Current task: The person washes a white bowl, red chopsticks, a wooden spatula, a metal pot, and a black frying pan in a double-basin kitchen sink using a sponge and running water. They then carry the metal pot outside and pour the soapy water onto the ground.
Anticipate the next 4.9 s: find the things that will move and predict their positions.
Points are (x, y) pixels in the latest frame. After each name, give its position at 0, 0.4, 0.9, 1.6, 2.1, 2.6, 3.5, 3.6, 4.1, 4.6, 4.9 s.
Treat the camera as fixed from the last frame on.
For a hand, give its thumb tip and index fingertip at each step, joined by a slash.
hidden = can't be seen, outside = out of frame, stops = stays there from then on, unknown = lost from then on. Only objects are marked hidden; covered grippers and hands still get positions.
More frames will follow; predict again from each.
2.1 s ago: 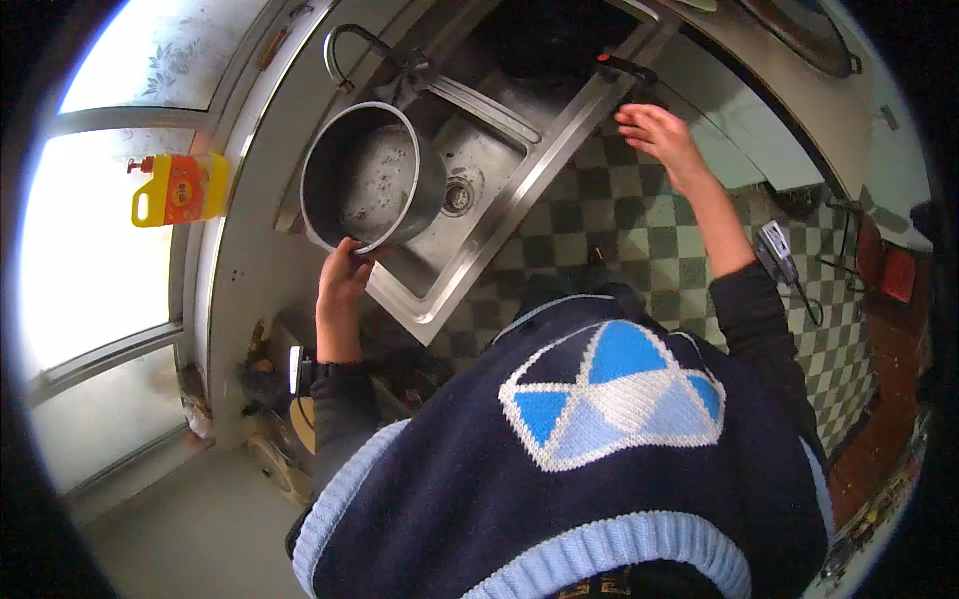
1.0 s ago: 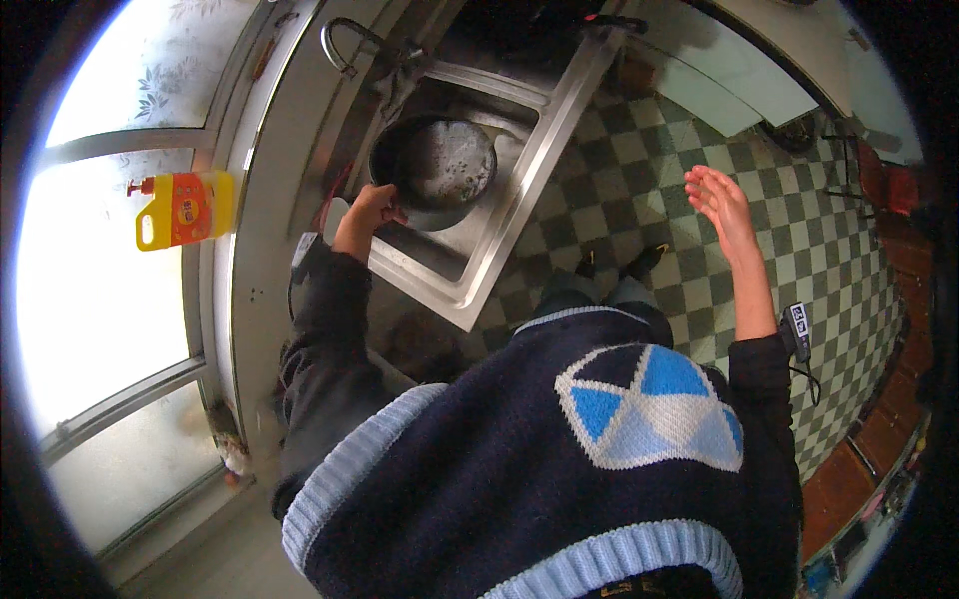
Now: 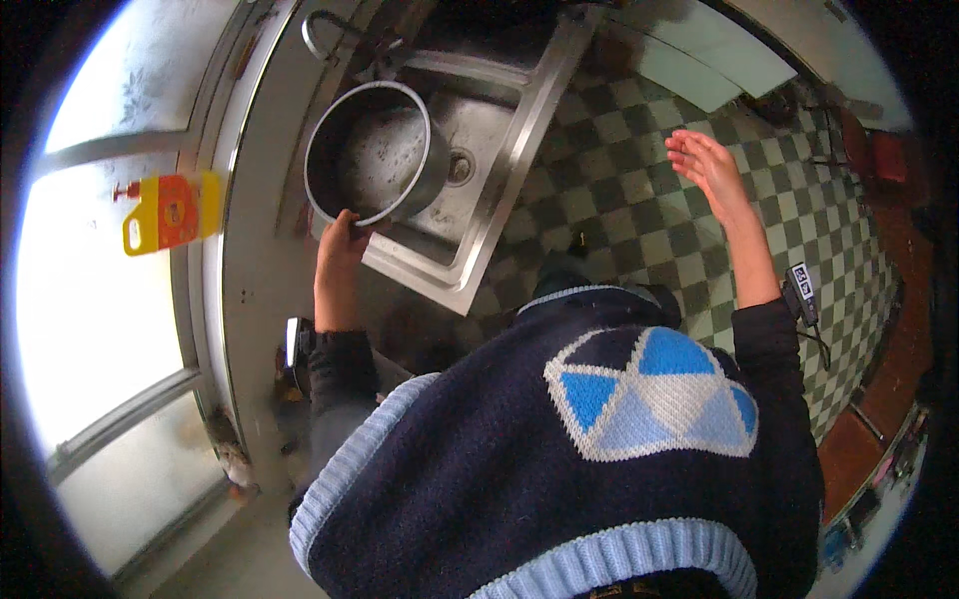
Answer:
dark metal pot: (375, 154) (433, 174) (791, 240) (881, 399) (848, 475) (808, 548) outside outside outside outside outside
left hand: (349, 212)/(356, 218) (392, 238)/(408, 229) (737, 276)/(745, 260) (881, 382)/(879, 378) (856, 456)/(857, 451) (822, 535)/(823, 533) outside outside outside outside outside
right hand: (689, 138)/(676, 135) (758, 254)/(748, 249) (810, 420)/(807, 410) (791, 520)/(789, 515) (706, 569)/(705, 566) (692, 591)/(692, 587) outside outside outside outside outside

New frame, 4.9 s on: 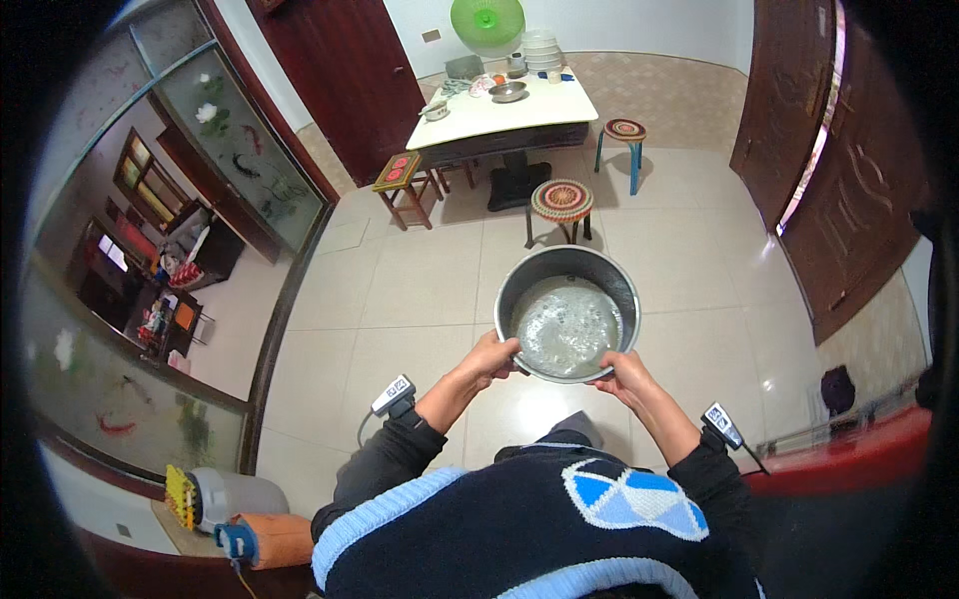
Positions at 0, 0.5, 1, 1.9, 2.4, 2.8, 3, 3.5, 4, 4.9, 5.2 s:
dark metal pot: (568, 313) (717, 201) (791, 202) (855, 200) (850, 198) (836, 181) (830, 171) (817, 163) (826, 168) (861, 194) (881, 215)
brown door leaf with brass handle: (784, 105) (784, 105) (784, 105) (818, 108) (822, 109) (807, 90) (798, 89) (799, 79) (799, 79) hidden hidden
translucent door curtain with brown trim: hidden hidden hidden hidden hidden hidden hidden (837, 110) (847, 124) (814, 108) (806, 134)
left hand: (520, 345)/(521, 343) (713, 156)/(699, 148) (811, 177)/(808, 171) (835, 147)/(835, 142) (831, 139)/(831, 135) (813, 125)/(816, 118) (800, 111)/(799, 101) (805, 104)/(803, 100) (852, 156)/(856, 155) (818, 116)/(816, 101) (806, 133)/(799, 122)
right hand: (601, 362)/(597, 348) (741, 233)/(735, 233) (806, 225)/(801, 223) (864, 215)/(864, 218) (856, 210)/(856, 213) (842, 193)/(841, 195) (836, 183)/(837, 184) (825, 177)/(825, 179) (828, 176)/(828, 181) (854, 198)/(856, 200) (874, 215)/(875, 218)

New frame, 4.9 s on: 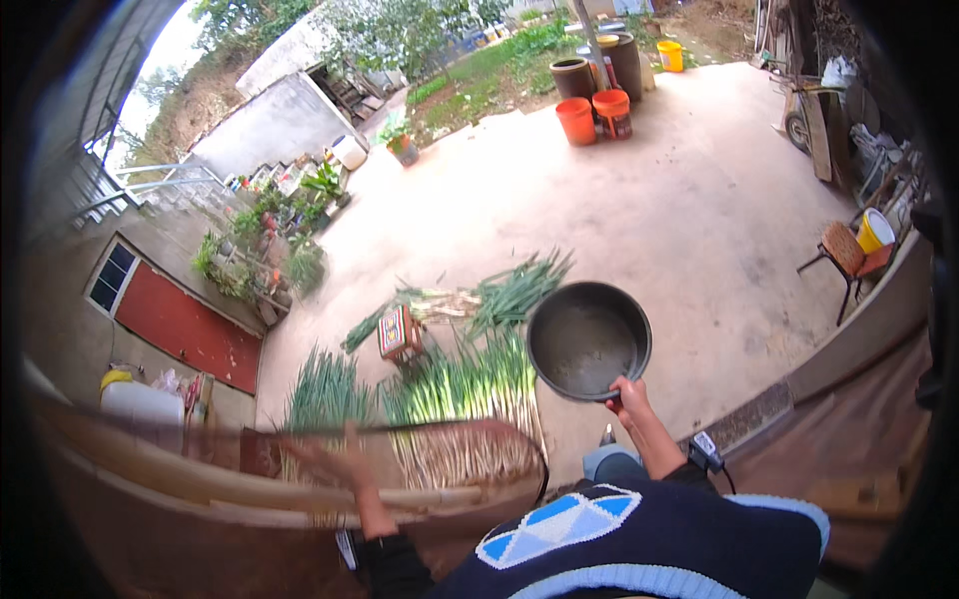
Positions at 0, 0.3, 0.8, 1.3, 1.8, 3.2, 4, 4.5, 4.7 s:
dark metal pot: (589, 341) (623, 264) (717, 199) (760, 160) (756, 113) (740, 51) (736, 37) (726, 28) (721, 24)
translucent door curtain with brown trim: (330, 457) (391, 457) hidden hidden hidden hidden hidden hidden hidden
left hand: (346, 429)/(301, 432) (384, 446)/(353, 455) (504, 308)/(501, 309) (604, 147)/(601, 153) (599, 166)/(599, 173) (664, 75)/(663, 76) (674, 66)/(672, 68) (695, 25)/(695, 28) (700, 18)/(700, 23)
right hand: (614, 387)/(616, 380) (642, 307)/(643, 302) (725, 229)/(725, 228) (762, 176)/(763, 180) (760, 120)/(760, 125) (743, 53)/(743, 55) (739, 38)/(739, 40) (729, 28)/(730, 30) (725, 25)/(725, 26)

